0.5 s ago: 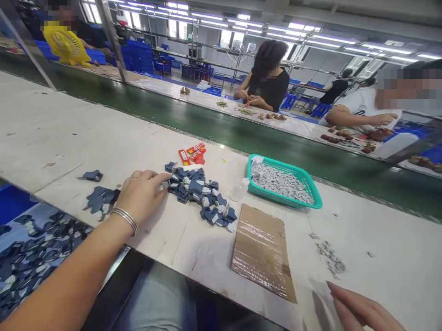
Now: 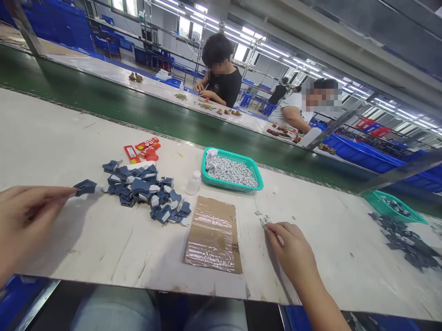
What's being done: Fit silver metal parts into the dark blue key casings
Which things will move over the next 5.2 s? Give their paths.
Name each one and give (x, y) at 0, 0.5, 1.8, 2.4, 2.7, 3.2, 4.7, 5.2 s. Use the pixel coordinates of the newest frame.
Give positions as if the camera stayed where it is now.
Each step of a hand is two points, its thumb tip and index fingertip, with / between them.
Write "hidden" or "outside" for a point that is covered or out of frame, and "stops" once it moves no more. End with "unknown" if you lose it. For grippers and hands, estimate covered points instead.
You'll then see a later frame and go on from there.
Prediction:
dark blue key casing: hidden hidden (141, 301) (155, 309) (148, 315) (137, 307) (28, 224) (28, 224)
small silver metal part: hidden hidden (219, 243) (193, 295) (182, 311) hidden hidden hidden
right hand: (271, 228)/(266, 227) (260, 226)/(260, 232) (224, 241)/(223, 251) (206, 296)/(193, 302) (198, 307)/(184, 317) (180, 320)/(162, 314) (250, 228)/(251, 237) (249, 228)/(245, 234)

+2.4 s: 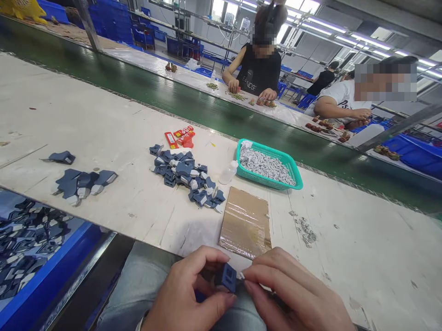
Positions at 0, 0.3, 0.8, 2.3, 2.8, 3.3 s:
dark blue key casing: (227, 278) (220, 282) (207, 272) (122, 185) stops
small silver metal part: (241, 275) (232, 286) hidden hidden hidden hidden
left hand: (228, 297)/(230, 263) (221, 290)/(229, 271) (201, 268)/(211, 258) unknown
right hand: (254, 280)/(243, 281) (246, 287)/(235, 292) (225, 293)/(209, 283) (286, 227)/(286, 236) (285, 226)/(280, 231) (281, 232)/(279, 244)

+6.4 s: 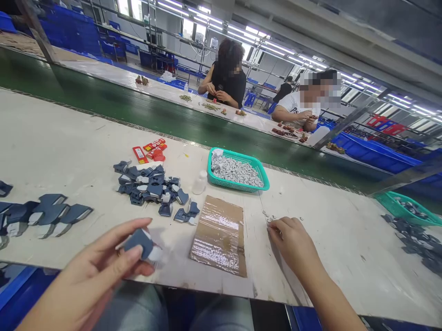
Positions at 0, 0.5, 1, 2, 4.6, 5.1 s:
dark blue key casing: (73, 216) (73, 216) (73, 216) (73, 216) (47, 204) hidden
dark blue key casing: (141, 245) (175, 297) (189, 296) (184, 298) hidden hidden
small silver metal part: hidden hidden (260, 242) (224, 244) hidden hidden
left hand: (145, 242)/(144, 222) (187, 284)/(189, 267) (202, 301)/(197, 278) (192, 310)/(193, 284) (71, 202)/(68, 184) unknown
right hand: (272, 227)/(269, 231) (259, 239)/(254, 238) (264, 245)/(261, 246) (228, 248)/(231, 263) unknown

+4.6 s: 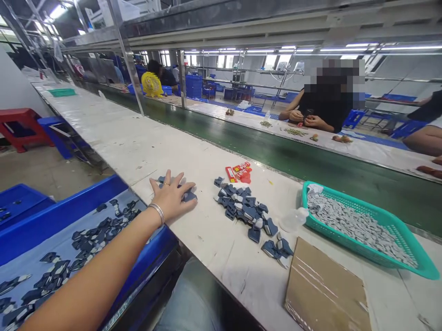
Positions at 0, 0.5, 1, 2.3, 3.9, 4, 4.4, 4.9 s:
dark blue key casing: hidden hidden hidden (248, 240) hidden hidden hidden outside

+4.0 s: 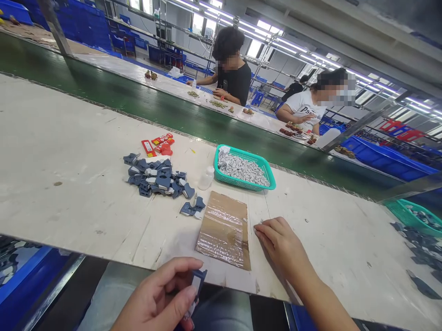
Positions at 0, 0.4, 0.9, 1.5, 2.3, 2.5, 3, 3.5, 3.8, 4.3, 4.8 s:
dark blue key casing: hidden hidden (193, 280) (197, 277) (192, 275) (188, 275) (192, 269) (196, 279) (190, 283) hidden hidden
small silver metal part: hidden hidden (254, 223) (251, 221) (232, 237) (230, 237) (231, 240) (210, 276) (204, 282) hidden hidden
right hand: (259, 229)/(254, 229) (259, 230)/(255, 229) (258, 228)/(253, 226) (255, 224)/(252, 230) (237, 238)/(239, 249) (233, 240)/(239, 253) (235, 242)/(238, 251) (220, 279)/(210, 284) (222, 284)/(207, 291) (261, 231)/(256, 227) (263, 215)/(260, 221)

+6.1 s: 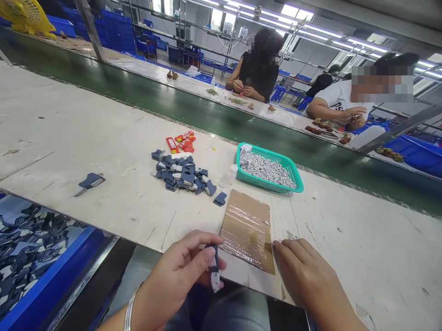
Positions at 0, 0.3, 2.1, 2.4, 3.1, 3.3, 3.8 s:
dark blue key casing: (213, 264) (214, 264) (229, 309) (230, 308) (231, 310) (224, 300) (220, 286)
small silver metal part: (274, 243) (274, 243) hidden hidden hidden (262, 247) (257, 240)
left hand: (215, 247)/(223, 241) (222, 270)/(222, 244) outside/(250, 299) outside/(250, 299) outside/(247, 298) (232, 322)/(235, 285) (227, 293)/(231, 272)

